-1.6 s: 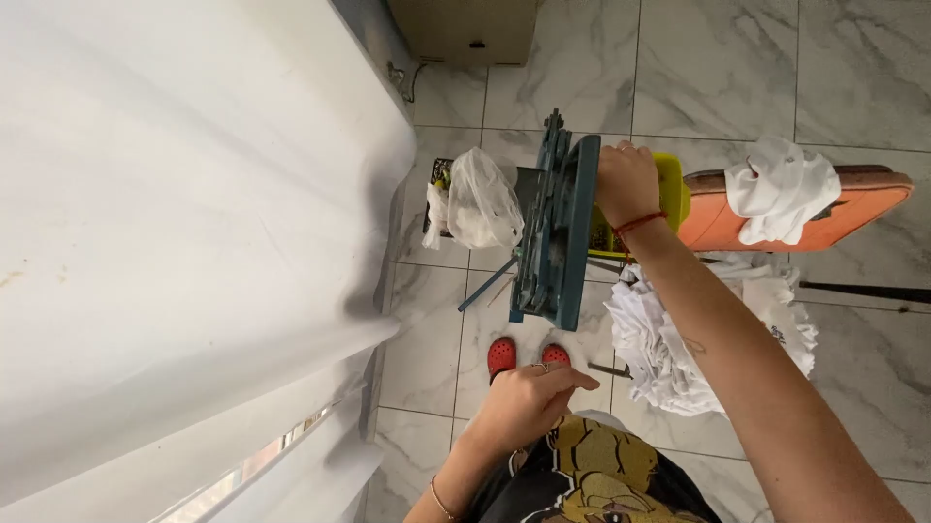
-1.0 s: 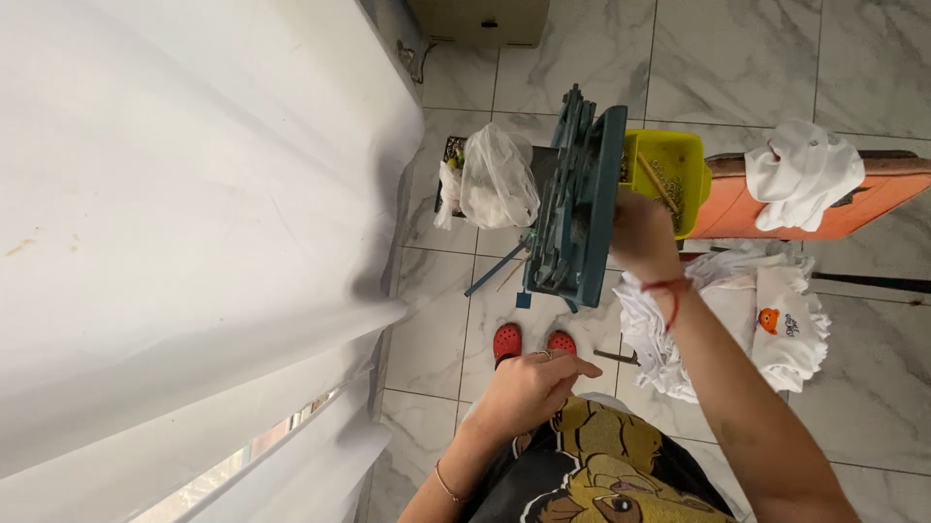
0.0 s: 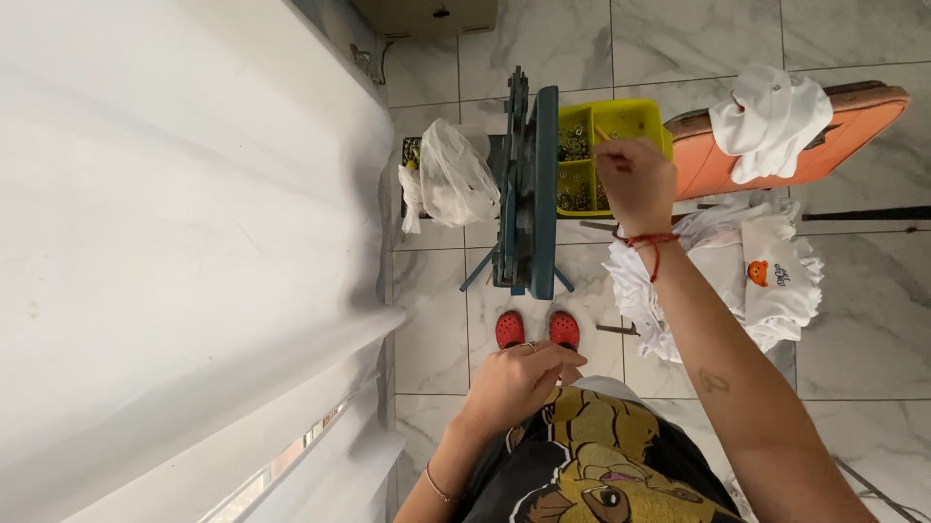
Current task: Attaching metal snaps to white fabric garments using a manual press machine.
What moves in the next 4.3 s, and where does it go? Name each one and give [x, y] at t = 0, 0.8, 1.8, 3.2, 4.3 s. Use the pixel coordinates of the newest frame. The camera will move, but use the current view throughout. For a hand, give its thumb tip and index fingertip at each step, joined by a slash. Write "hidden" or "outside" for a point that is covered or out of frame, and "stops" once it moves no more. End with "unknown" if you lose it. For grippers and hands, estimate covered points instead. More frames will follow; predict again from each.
white baby garment with orange print: [765, 270] [790, 250] [617, 351] [550, 378] [504, 359]
left hand: [548, 363]/[578, 359] [684, 371]/[713, 376] [595, 348]/[574, 329] [573, 349]/[560, 357] [533, 347]/[534, 345]
right hand: [606, 154]/[597, 151] [766, 282]/[769, 286] [668, 364]/[684, 363] [579, 200]/[583, 201] [567, 184]/[582, 200]

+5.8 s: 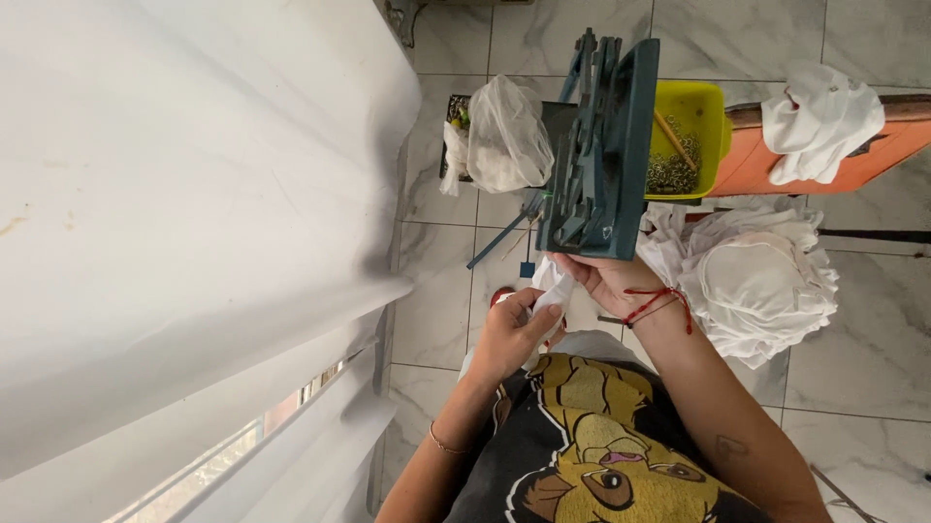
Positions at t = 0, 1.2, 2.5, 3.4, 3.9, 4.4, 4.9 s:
white baby garment with orange print: [551, 291] [552, 286] [534, 299] [528, 305] [539, 303] stops
left hand: [558, 312]/[561, 313] [559, 305]/[557, 308] [544, 300]/[539, 315] [539, 305]/[541, 305] [547, 299]/[552, 301] stops
right hand: [567, 249]/[569, 229] [665, 145]/[662, 142] [674, 172]/[666, 166] [590, 227]/[581, 234] [584, 230]/[576, 235] [578, 231]/[574, 236] [574, 257]/[558, 259]

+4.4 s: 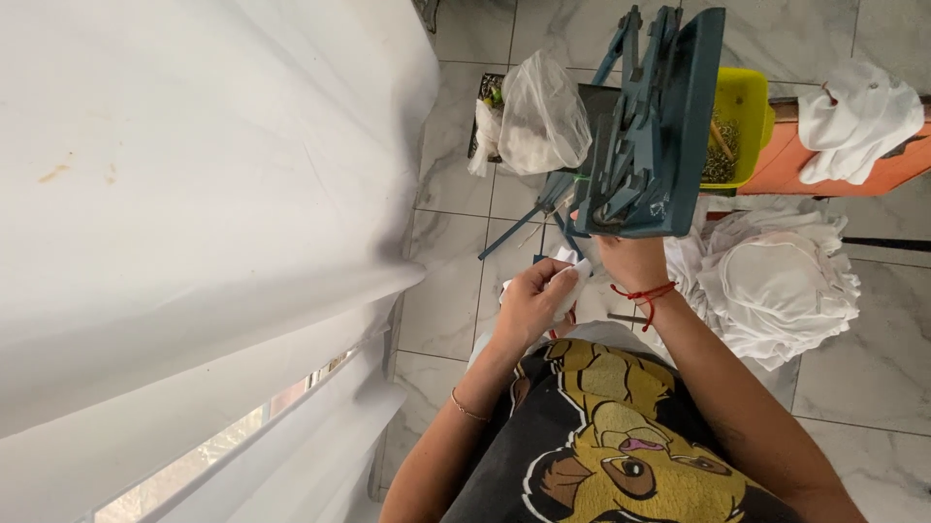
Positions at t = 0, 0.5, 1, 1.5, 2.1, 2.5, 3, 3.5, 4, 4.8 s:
white baby garment with orange print: [569, 279] [573, 276] [581, 261] [564, 249] [567, 237] [568, 246] [576, 249] [596, 278] [593, 275] [602, 279]
left hand: [580, 278]/[584, 279] [579, 277]/[584, 277] [574, 239]/[574, 244] [570, 224]/[568, 233] [569, 226]/[564, 234] [567, 230]/[565, 235] [573, 248]/[569, 248] [623, 268]/[615, 263] [621, 275]/[611, 267] [602, 281]/[593, 274]
right hand: [611, 216]/[606, 221] [609, 240]/[591, 242] [595, 238]/[593, 238] [587, 215]/[597, 216] [582, 206]/[594, 222] [590, 226]/[597, 219] [588, 249]/[590, 246] [669, 160]/[670, 151] [661, 147]/[671, 169] [590, 224]/[586, 229]

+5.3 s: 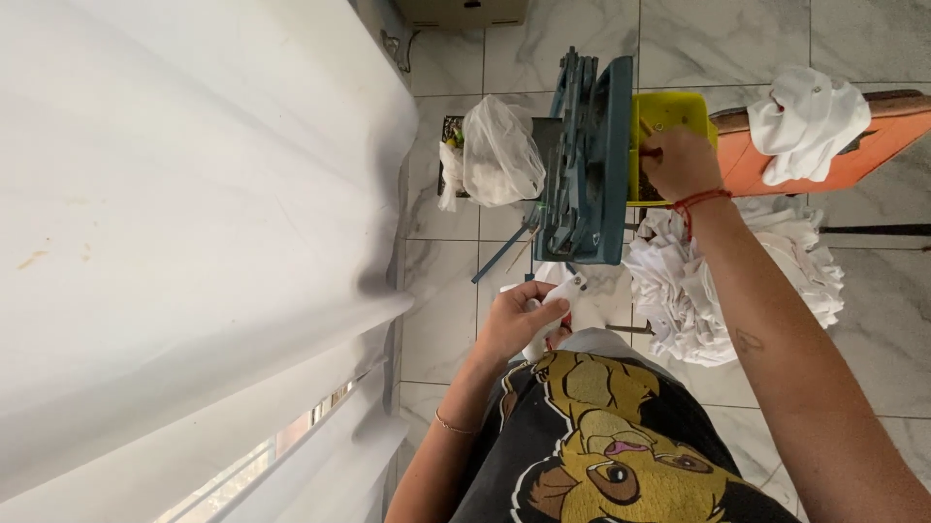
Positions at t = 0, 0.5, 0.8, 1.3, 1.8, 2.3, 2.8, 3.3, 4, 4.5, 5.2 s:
white baby garment with orange print: [560, 302] [554, 300] [548, 300] [544, 299] [543, 298] [535, 272] [532, 270] [535, 271] [547, 344] [564, 289] [553, 299]
left hand: [570, 310]/[563, 301] [567, 316]/[562, 306] [567, 317]/[560, 308] [558, 314]/[552, 305] [555, 313]/[545, 296] [541, 255]/[535, 256] [537, 258]/[531, 258] [542, 259]/[536, 256] [557, 307]/[551, 317] [539, 271]/[549, 280] [530, 274]/[538, 290]
right hand: [642, 157]/[646, 143] [649, 152]/[649, 145] [622, 194]/[618, 191] [575, 240]/[577, 237] [570, 293]/[566, 280] [552, 246]/[562, 237] [551, 251]/[564, 240] [539, 255]/[558, 241] [550, 321]/[551, 325] [578, 317]/[581, 323] [623, 124]/[624, 114]

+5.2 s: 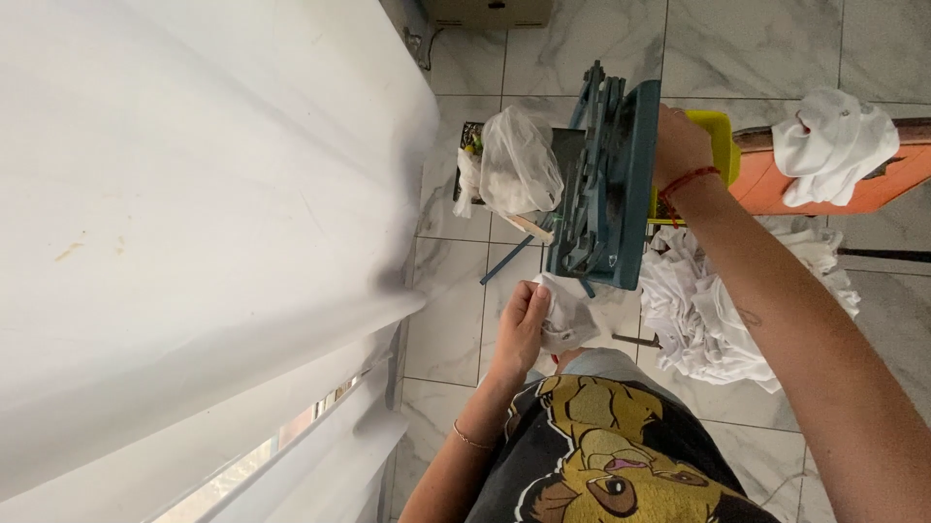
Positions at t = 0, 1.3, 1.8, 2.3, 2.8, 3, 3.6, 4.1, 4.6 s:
white baby garment with orange print: [563, 314] [559, 319] [563, 316] [554, 318] [548, 321] [548, 323] [559, 304] [553, 292] [544, 274]
left hand: [541, 288]/[548, 304] [552, 291]/[557, 303] [558, 291]/[562, 303] [550, 290]/[555, 301] [564, 303]/[555, 301] [558, 300]/[556, 298] [554, 275]/[553, 272] [549, 264]/[546, 269] [547, 265]/[545, 271]
right hand: [643, 141]/[645, 131] [662, 188]/[663, 180] [655, 178]/[665, 166] [678, 173]/[679, 166] [623, 217]/[630, 204] [594, 239]/[600, 225] [572, 276]/[575, 271] [581, 253]/[571, 246] [571, 252]/[578, 256]

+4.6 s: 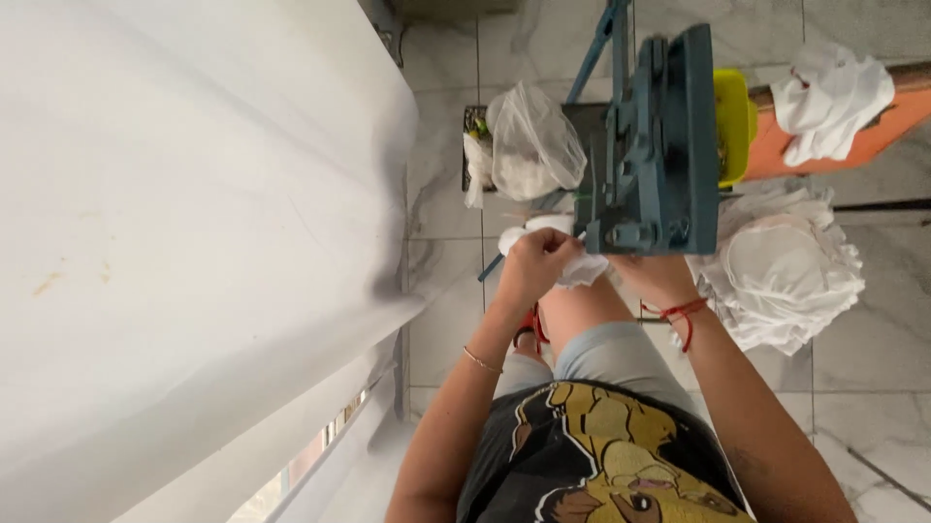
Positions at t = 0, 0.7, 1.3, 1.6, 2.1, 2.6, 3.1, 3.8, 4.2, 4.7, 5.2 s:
white baby garment with orange print: [573, 259] [562, 252] [624, 336] [643, 302] [655, 301] [651, 293] [626, 293] [619, 294] [619, 290] [631, 294] [613, 296]
left hand: [575, 249]/[571, 256] [574, 252]/[572, 256] [613, 291]/[612, 288] [640, 300]/[637, 294] [651, 303]/[633, 290] [657, 301]/[643, 308] [638, 305]/[626, 314] [627, 312]/[615, 318] [626, 307]/[616, 313] [632, 302]/[620, 310] [621, 301]/[612, 308]
right hand: [602, 231]/[609, 235] [599, 252]/[612, 259] [632, 318]/[617, 305] [662, 302]/[650, 291] [655, 296]/[653, 286] [671, 115]/[670, 114] [644, 110]/[645, 112] [633, 197]/[622, 197] [609, 236]/[599, 222] [691, 149]/[689, 152] [691, 159]/[694, 136]

